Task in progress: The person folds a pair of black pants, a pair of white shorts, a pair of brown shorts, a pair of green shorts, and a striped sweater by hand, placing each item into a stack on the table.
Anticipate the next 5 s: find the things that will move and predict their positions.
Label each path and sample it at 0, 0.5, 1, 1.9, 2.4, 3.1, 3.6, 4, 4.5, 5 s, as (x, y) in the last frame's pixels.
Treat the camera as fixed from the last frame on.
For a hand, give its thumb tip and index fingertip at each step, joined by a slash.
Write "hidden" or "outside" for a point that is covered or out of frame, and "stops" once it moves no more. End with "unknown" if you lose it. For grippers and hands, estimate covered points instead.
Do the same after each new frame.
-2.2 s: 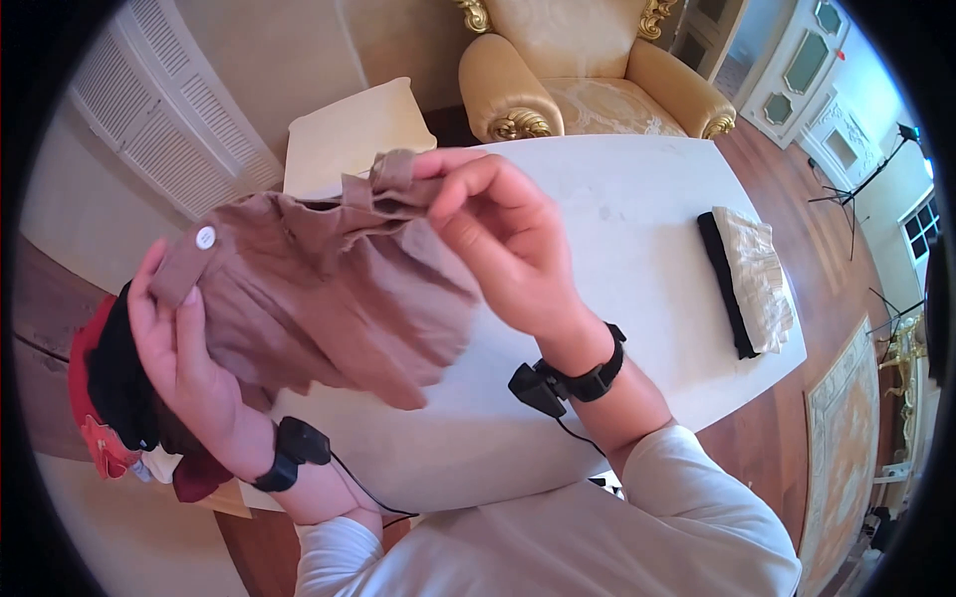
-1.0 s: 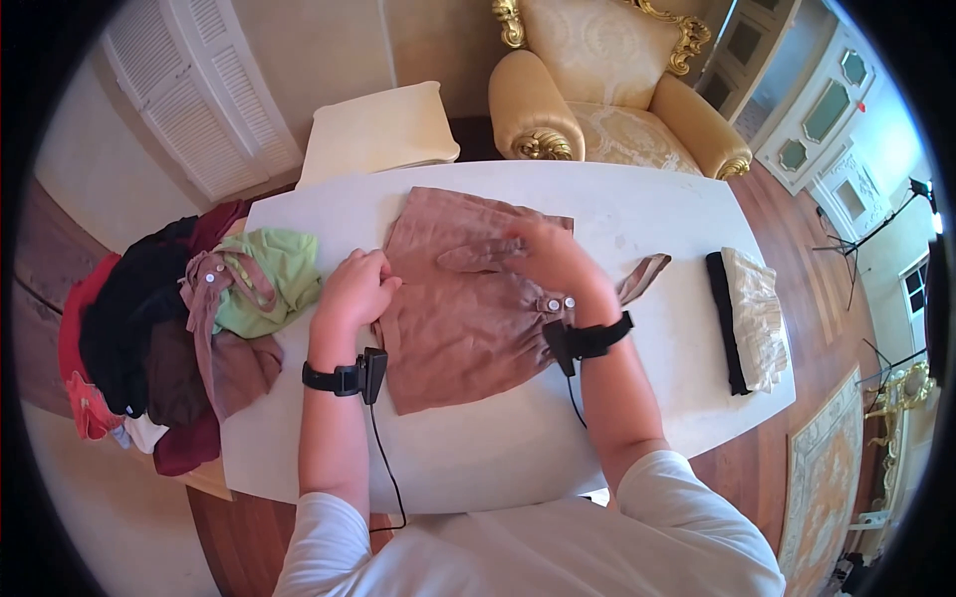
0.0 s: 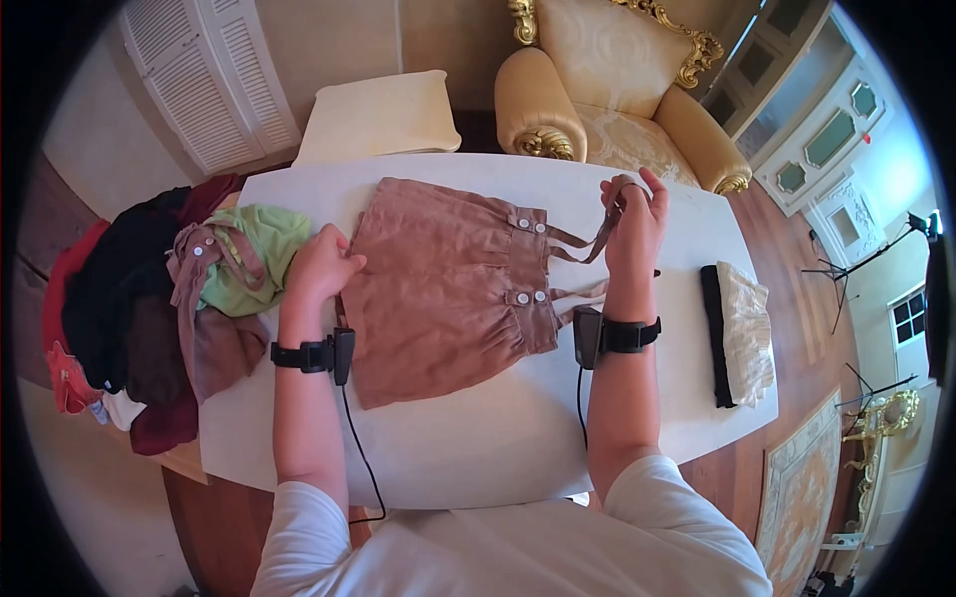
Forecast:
brown suspender shorts: (448, 290) (456, 289) (469, 289) (462, 293) (449, 301) stops
left hand: (359, 259)/(340, 250) (430, 275)/(416, 268) (450, 288)/(435, 285) (453, 284)/(439, 280) (464, 280)/(437, 274) (433, 251)/(424, 246) (446, 255)/(433, 233) (441, 259)/(432, 257) (444, 242)/(442, 239) (454, 251)/(453, 267)
right hand: (627, 182)/(637, 172) (614, 168)/(616, 166) (608, 170)/(614, 163) (548, 208)/(560, 169) (525, 241)/(521, 212) (541, 261)/(533, 251) (531, 269)/(528, 254) (528, 265)/(524, 259) (541, 237)/(533, 234) (539, 226)/(542, 226)

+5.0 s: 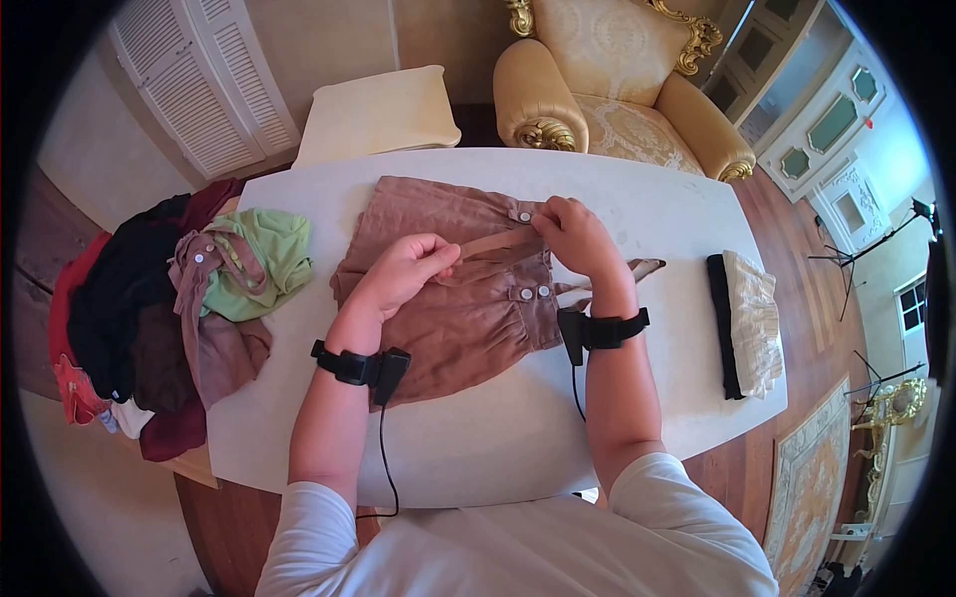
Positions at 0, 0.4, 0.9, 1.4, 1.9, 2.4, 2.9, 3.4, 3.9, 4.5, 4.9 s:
brown suspender shorts: (454, 293) (454, 294) (453, 290) (456, 292) (459, 287) (447, 260) (445, 273) (455, 272) stops
left hand: (455, 248)/(455, 264) (443, 278)/(430, 288) (435, 277)/(420, 275) (445, 281)/(437, 277) (448, 298)/(433, 293) (485, 309)/(468, 302) (507, 322)/(493, 317) stops
right hand: (540, 219)/(544, 219) (561, 216)/(554, 209) (539, 248)/(532, 239) (529, 239)/(538, 237) (529, 248)/(534, 238) (529, 229)/(535, 218) (596, 265)/(601, 243) (648, 267)/(644, 249) (660, 260)/(661, 252) (665, 227)/(666, 230) (664, 237)/(666, 226)

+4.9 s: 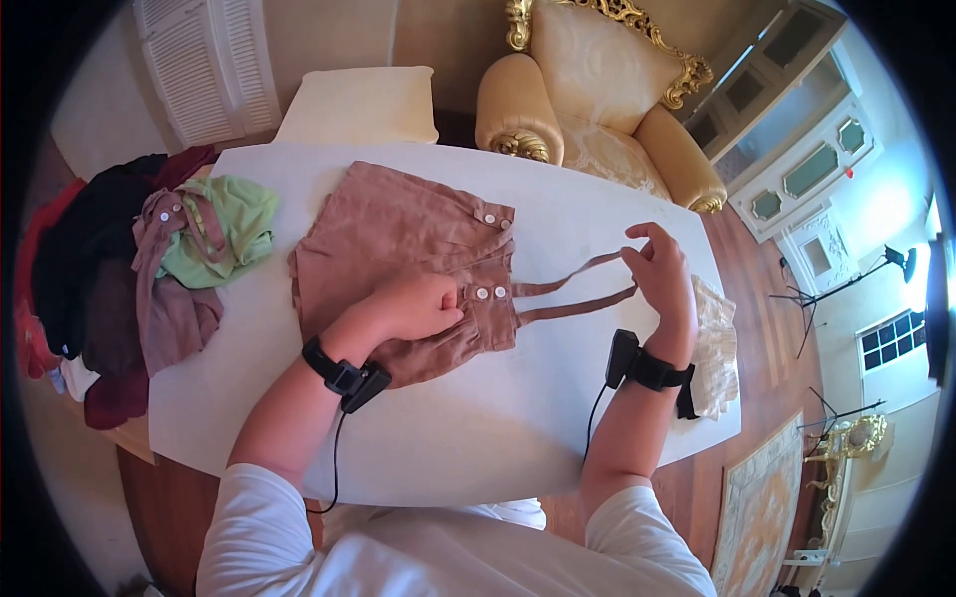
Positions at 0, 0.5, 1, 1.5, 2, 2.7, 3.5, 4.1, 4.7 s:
brown suspender shorts: (412, 263) (415, 264) (411, 262) (411, 262) (412, 262) (413, 261) (412, 262) (412, 261) (415, 313)
left hand: (457, 316)/(443, 310) (458, 317)/(444, 309) (458, 317)/(445, 310) (458, 317)/(445, 310) (458, 318)/(444, 310) (458, 317)/(445, 309) (456, 316)/(444, 310) (467, 318)/(452, 307) (455, 271)/(453, 266)
right hand: (628, 249)/(631, 240) (626, 247)/(631, 224) (651, 247)/(659, 218) (648, 240)/(656, 230) (630, 249)/(632, 210) (655, 233)/(650, 213) (671, 222)/(663, 206) (605, 216)/(601, 196) (536, 242)/(519, 214)

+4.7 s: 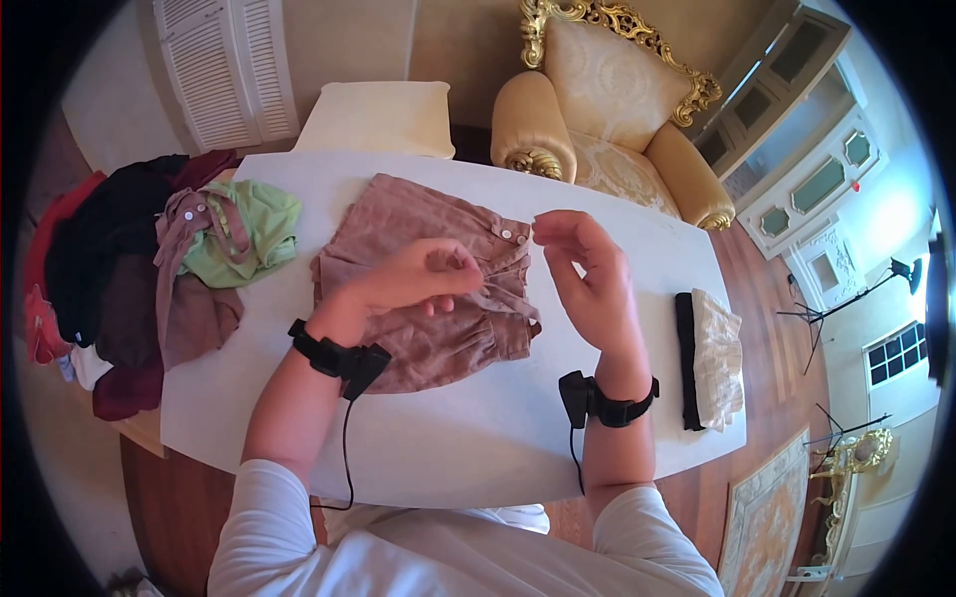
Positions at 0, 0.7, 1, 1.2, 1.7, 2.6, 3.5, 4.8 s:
brown suspender shorts: (436, 319) (432, 295) (430, 294) (436, 299) (430, 292) (438, 296) (424, 294) (429, 334)
left hand: (476, 281)/(473, 277) (410, 254)/(421, 245) (404, 257)/(412, 245) (418, 280)/(424, 253) (418, 264)/(418, 251) (439, 278)/(435, 268) (354, 279)/(326, 253) (350, 286)/(317, 268)
right hand: (552, 255)/(538, 228) (508, 323)/(503, 304) (507, 305)/(503, 292) (503, 312)/(497, 295) (496, 297)/(493, 291) (488, 299)/(477, 295) (538, 286)/(520, 274) (448, 448)/(451, 436)

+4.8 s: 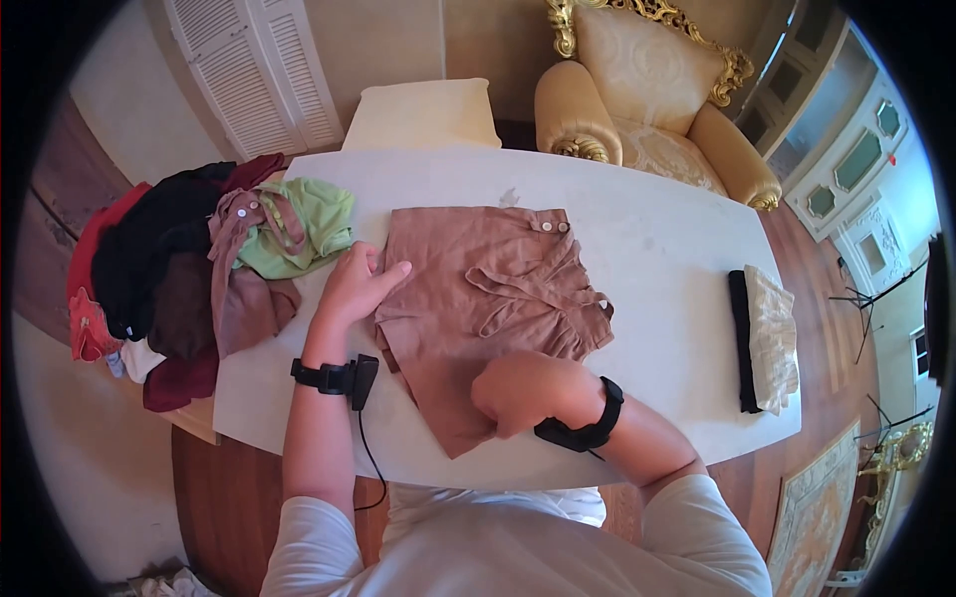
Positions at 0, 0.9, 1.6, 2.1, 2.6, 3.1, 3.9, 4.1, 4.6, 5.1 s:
brown suspender shorts: (485, 313) (485, 323) (484, 326) (471, 327) (485, 328) (485, 329) (486, 330) (486, 330) (496, 329) (507, 330)
left hand: (406, 271)/(372, 257) (392, 267)/(377, 257) (384, 253)/(374, 262) (393, 256)/(373, 239) (399, 249)/(383, 220) (401, 249)/(378, 214) (408, 247)/(410, 231) (408, 246)/(410, 233) (409, 264)/(413, 251) (441, 310)/(443, 295)
right hand: (505, 426)/(508, 415) (510, 421)/(506, 408) (565, 260)/(559, 237) (504, 382)/(496, 364) (488, 448)/(479, 441) stops

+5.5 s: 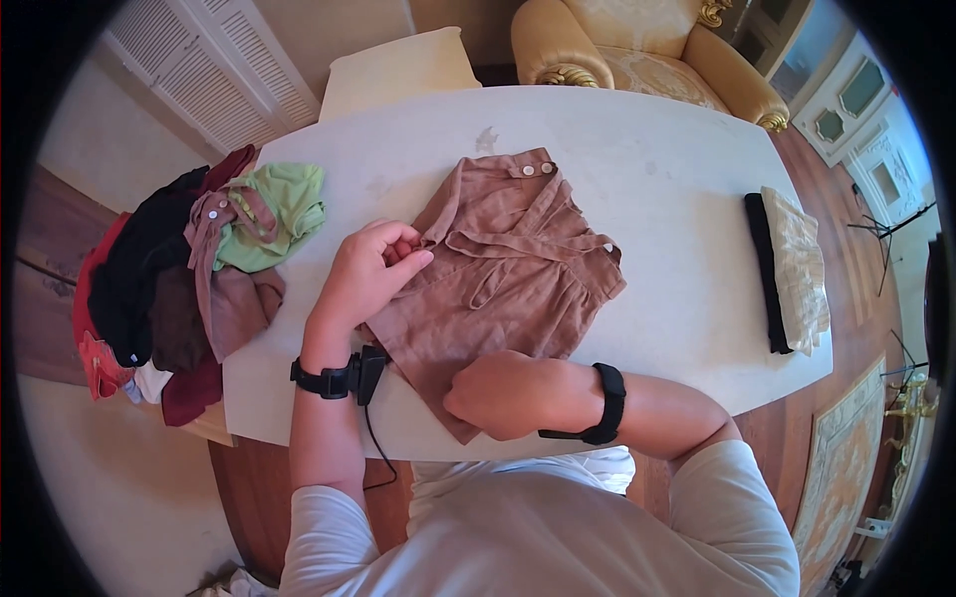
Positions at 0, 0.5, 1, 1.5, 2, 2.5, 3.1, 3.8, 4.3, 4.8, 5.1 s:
brown suspender shorts: (494, 284) (494, 285) (496, 285) (484, 288) (466, 302) (467, 301) (469, 299) (467, 307) (475, 292) (450, 307) (452, 310)
left hand: (425, 257)/(412, 247) (431, 250)/(425, 249) (437, 266)/(438, 253) (424, 257)/(427, 249) (384, 294)/(366, 271) (379, 300)/(371, 280) (399, 302)/(370, 291) (403, 308)/(388, 289) (400, 307)/(377, 299) (387, 295)/(374, 272) (401, 304)/(390, 288)
right hand: (493, 416)/(486, 413) (493, 415)/(486, 412) (494, 415)/(486, 411) (487, 418)/(480, 417) (475, 277)/(465, 247) (464, 245)/(466, 225) (495, 253)/(495, 236) (486, 222)/(489, 199) (458, 161)/(462, 133) (442, 230)/(441, 213) (461, 251)/(452, 234)

